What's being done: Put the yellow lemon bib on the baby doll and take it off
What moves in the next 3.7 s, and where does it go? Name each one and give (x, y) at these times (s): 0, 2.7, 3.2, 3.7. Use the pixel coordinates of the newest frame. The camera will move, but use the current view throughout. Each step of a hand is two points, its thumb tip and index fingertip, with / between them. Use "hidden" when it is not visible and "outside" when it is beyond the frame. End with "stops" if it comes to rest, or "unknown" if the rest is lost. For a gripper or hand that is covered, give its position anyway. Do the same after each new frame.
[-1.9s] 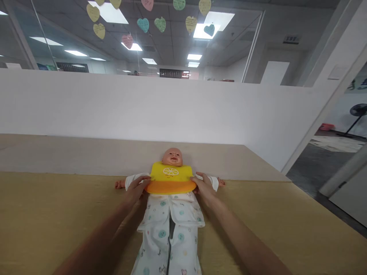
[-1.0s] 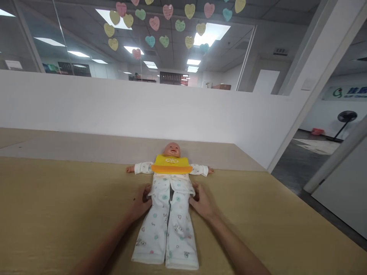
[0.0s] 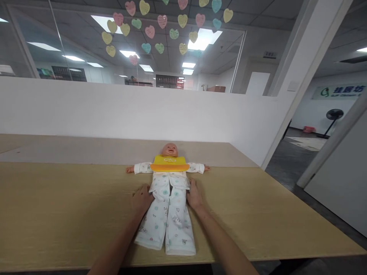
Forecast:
right hand: (187, 192)/(188, 180) (190, 195)/(187, 184) (198, 171)/(196, 169) (183, 152)/(181, 154)

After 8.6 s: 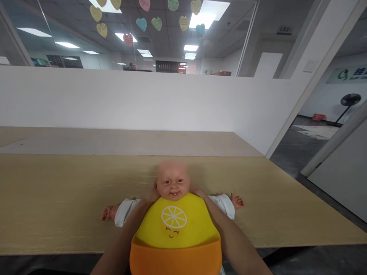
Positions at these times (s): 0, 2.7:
baby doll in white pajamas: (173, 252) (177, 264)
left hand: (169, 185)/(167, 181) (157, 184)/(160, 179)

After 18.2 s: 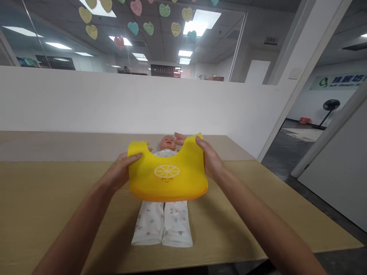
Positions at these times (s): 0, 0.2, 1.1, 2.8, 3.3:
baby doll in white pajamas: (164, 206) (164, 206) (164, 206) hidden (166, 164)
yellow lemon bib: (167, 174) (167, 159) (166, 163) (170, 168) (171, 170)
left hand: (146, 155)/(151, 151) (151, 143)/(156, 139) (159, 145)/(161, 146) (160, 145)/(163, 143) (162, 147)/(165, 146)
right hand: (195, 136)/(176, 140) (183, 122)/(176, 131) (177, 143)/(176, 146) unknown

